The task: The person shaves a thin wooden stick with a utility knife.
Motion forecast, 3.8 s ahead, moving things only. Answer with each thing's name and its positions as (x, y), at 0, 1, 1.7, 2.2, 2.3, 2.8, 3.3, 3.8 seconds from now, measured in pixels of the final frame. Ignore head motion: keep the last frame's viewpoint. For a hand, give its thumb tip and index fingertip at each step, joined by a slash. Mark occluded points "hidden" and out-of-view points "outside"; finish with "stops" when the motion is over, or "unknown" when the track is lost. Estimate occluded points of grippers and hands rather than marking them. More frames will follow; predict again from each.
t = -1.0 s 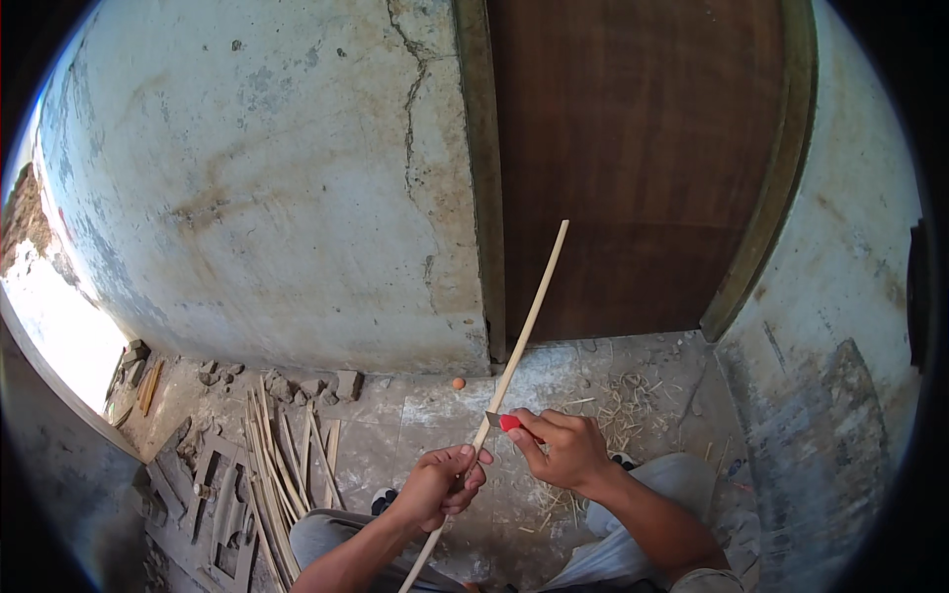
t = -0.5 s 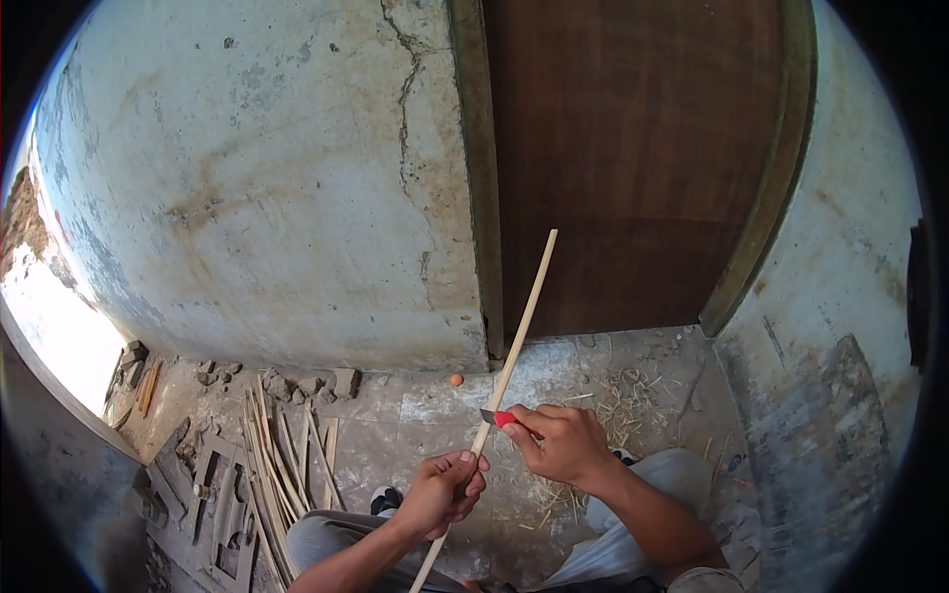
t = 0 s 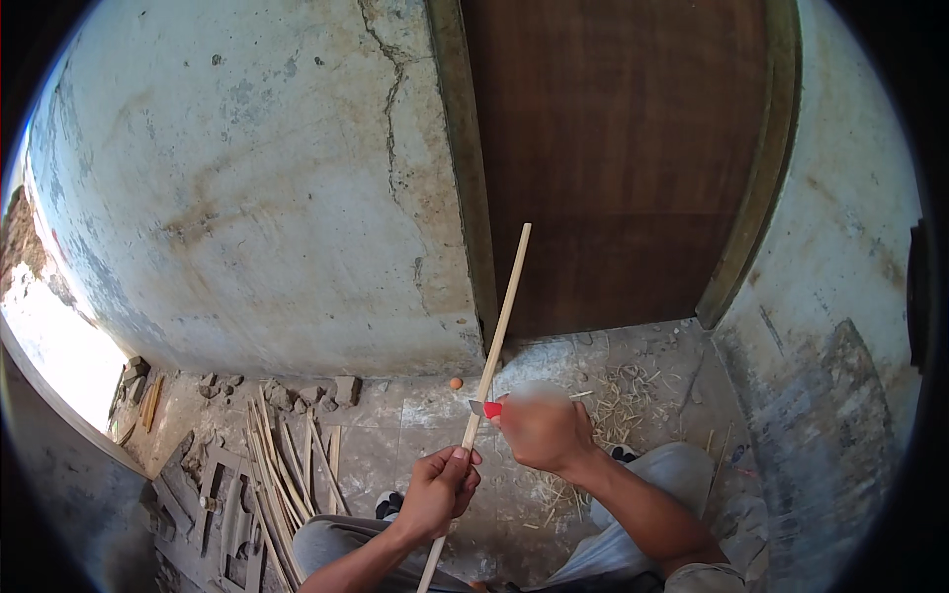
thin wooden stick: (483, 390) (510, 430) (458, 421) (484, 397) (488, 399) (482, 407) (493, 423) (519, 426)
red utility knife: (494, 411) (575, 341) (532, 381) (490, 433) (489, 435) (484, 436) (517, 393) (575, 342)
left hand: (463, 451)/(479, 463) (457, 519)/(466, 544) (422, 521)/(435, 537) (468, 451)/(467, 464) (471, 454)/(470, 468) (467, 465)/(470, 482) (473, 483)/(477, 496) (462, 517)/(466, 525)
right hand: (501, 421)/(506, 403) (576, 344)/(582, 333) (540, 388)/(536, 381) (493, 442)/(490, 431) (494, 444)/(491, 432) (487, 448)/(491, 430) (520, 401)/(527, 391) (569, 350)/(574, 344)

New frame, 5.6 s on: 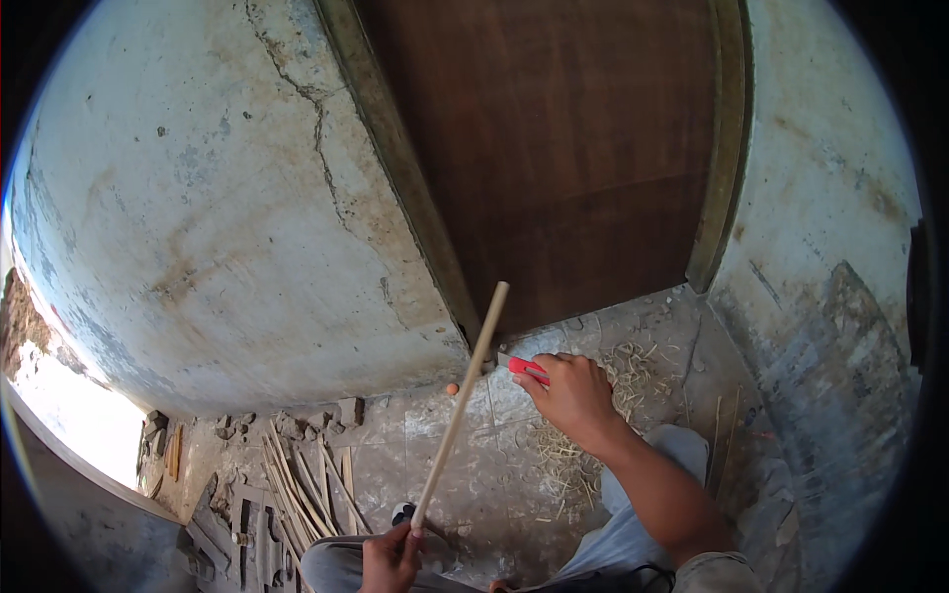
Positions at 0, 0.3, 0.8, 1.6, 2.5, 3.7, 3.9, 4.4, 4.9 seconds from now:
red utility knife: (520, 366) (513, 379) (501, 385) (507, 387) (503, 388) (467, 439) (463, 443) (459, 447) (494, 393)
left hand: (417, 529)/(422, 530) (427, 537)/(426, 539) (427, 530)/(441, 531) (433, 531)/(449, 528) (429, 525)/(446, 527) (441, 461)/(462, 466) (442, 463)/(462, 470) (437, 464)/(453, 476) (450, 476)/(466, 491)
right hand: (521, 380)/(540, 373) (514, 389)/(532, 385) (503, 394)/(513, 383) (506, 396)/(515, 389) (509, 394)/(516, 391) (468, 450)/(475, 437) (464, 453)/(472, 442) (459, 456)/(470, 445) (487, 411)/(498, 400)

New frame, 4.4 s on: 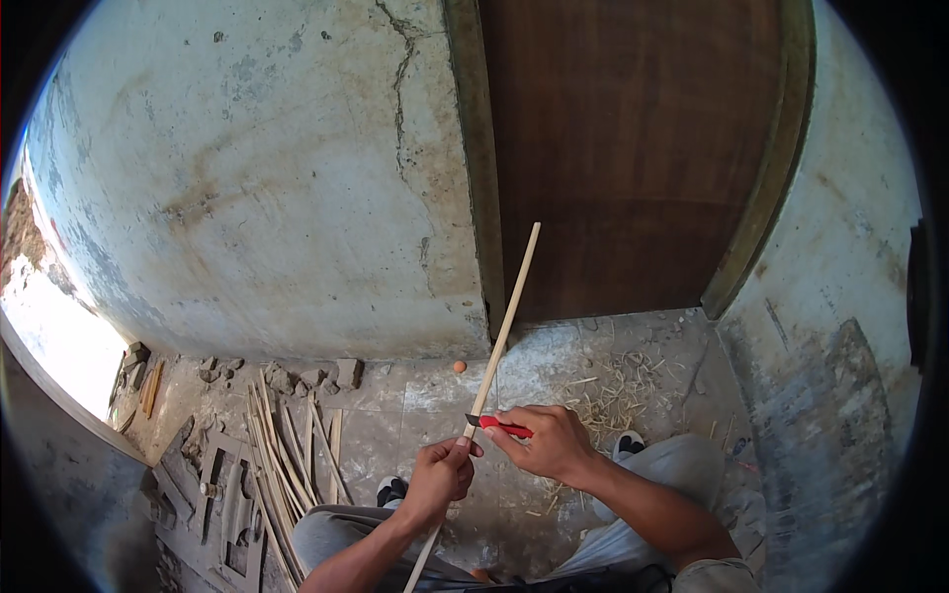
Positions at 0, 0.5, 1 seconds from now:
thin wooden stick: (482, 394) (504, 404) (528, 410)
red utility knife: (494, 424) (538, 372) (588, 335)
left hand: (465, 439)/(480, 454) (479, 453)/(492, 472) (485, 485)/(493, 500)
right hand: (494, 434)/(505, 423) (529, 389)/(540, 380) (582, 340)/(593, 339)

